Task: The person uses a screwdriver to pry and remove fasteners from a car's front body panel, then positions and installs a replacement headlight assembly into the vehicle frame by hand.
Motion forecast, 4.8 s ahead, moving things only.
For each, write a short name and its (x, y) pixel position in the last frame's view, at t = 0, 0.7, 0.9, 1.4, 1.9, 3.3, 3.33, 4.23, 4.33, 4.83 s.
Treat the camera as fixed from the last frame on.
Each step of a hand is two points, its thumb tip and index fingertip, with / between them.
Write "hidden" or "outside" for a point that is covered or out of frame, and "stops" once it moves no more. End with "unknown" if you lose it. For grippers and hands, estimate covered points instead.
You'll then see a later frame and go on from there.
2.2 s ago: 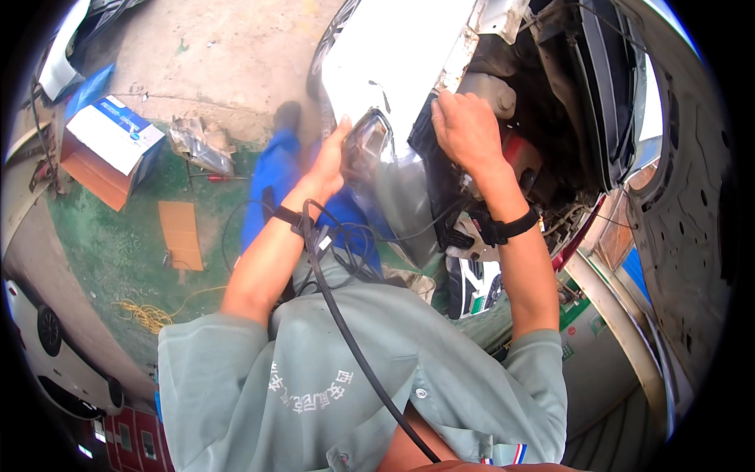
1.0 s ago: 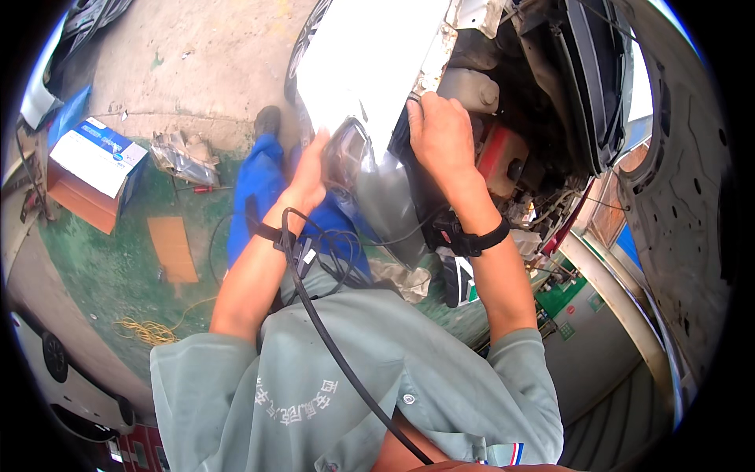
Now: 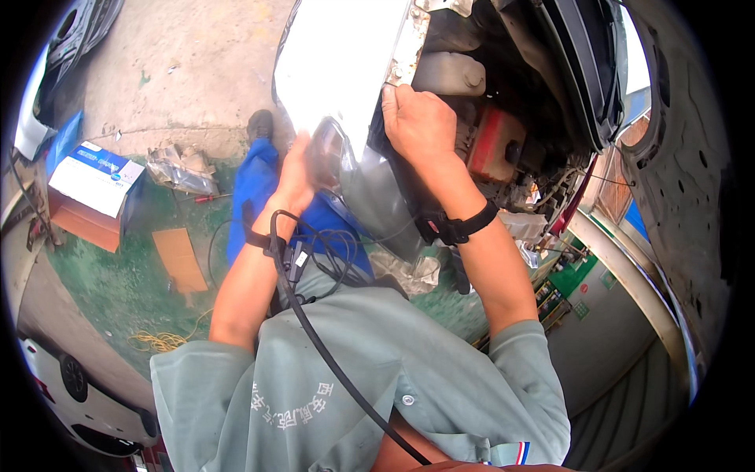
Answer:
left hand: (303, 126)/(331, 130) (300, 125)/(329, 129) (301, 125)/(329, 127) (300, 125)/(330, 127) (301, 124)/(329, 128) (301, 126)/(334, 140) (300, 126)/(334, 140) (297, 125)/(338, 153) stops

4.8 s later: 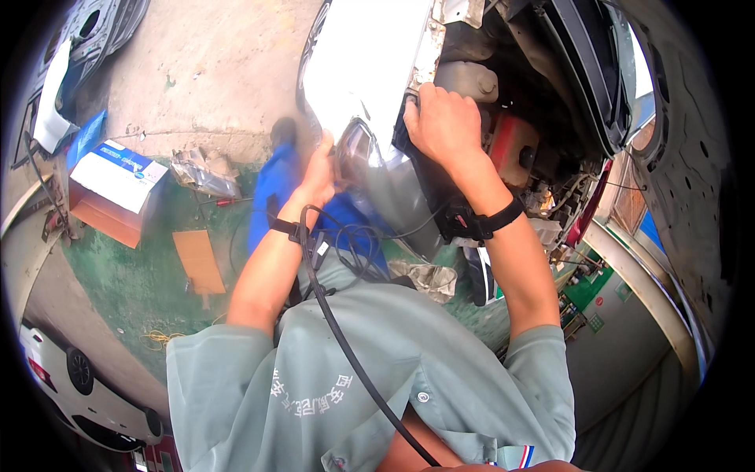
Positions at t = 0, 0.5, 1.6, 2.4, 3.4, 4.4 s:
car headlight assembly: (393, 184) (393, 173) (380, 175) (386, 170) (392, 180) (394, 180)
left hand: (324, 128)/(359, 153) (324, 131)/(351, 144) (311, 120)/(335, 140) (307, 118)/(326, 132) (309, 126)/(335, 152) (318, 128)/(345, 147)
right hand: (414, 99)/(426, 106) (480, 109)/(473, 125) (451, 242)/(439, 239) (447, 225)/(440, 234) (452, 226)/(446, 238) (441, 236)/(428, 240)

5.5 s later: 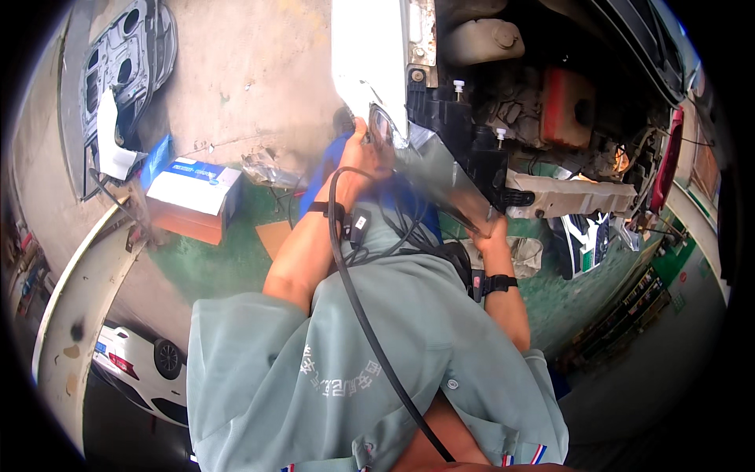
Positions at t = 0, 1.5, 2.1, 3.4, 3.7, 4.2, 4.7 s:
car headlight assembly: (442, 156) (431, 157) (424, 150) (429, 154) (431, 156) (431, 158) (427, 153)
small metal bolt: hidden hidden hidden outside outside (584, 158) (528, 192)
left hand: (356, 115)/(393, 141) (353, 115)/(369, 134) (350, 111)/(381, 125) (354, 122)/(385, 131) (354, 122)/(382, 136) (349, 114)/(383, 130) (352, 110)/(378, 127)
right hand: (492, 209)/(481, 200) (487, 200)/(477, 191) (473, 206)/(467, 200) outside outside (586, 165)/(581, 150) (525, 200)/(531, 196)

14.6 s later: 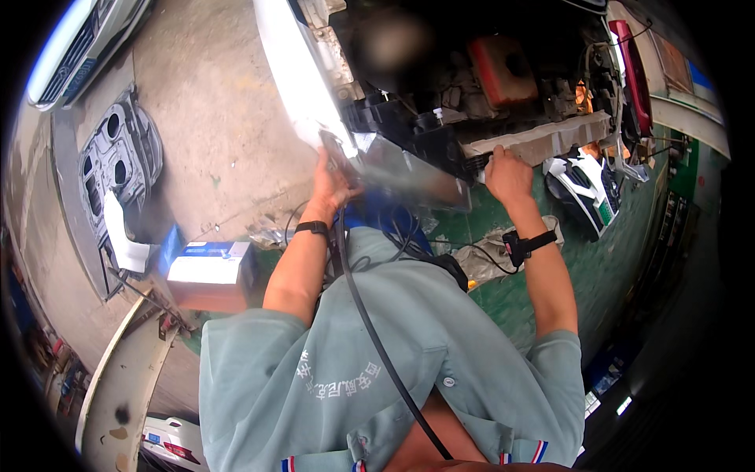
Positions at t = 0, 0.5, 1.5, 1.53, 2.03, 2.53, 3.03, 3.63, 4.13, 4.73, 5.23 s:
car headlight assembly: (403, 155) (405, 155) (412, 162) (410, 161) (404, 154) (407, 152) (409, 152) (396, 151) (386, 162) (402, 160) (408, 146)
right hand: (492, 156)/(500, 160) (492, 159)/(500, 159) (495, 163)/(501, 159) (496, 166)/(501, 161) (492, 156)/(497, 160) (496, 156)/(501, 158) (470, 125)/(480, 122) (374, 126)/(409, 109) (351, 130)/(406, 99) (356, 111)/(407, 86) (361, 90)/(380, 88)

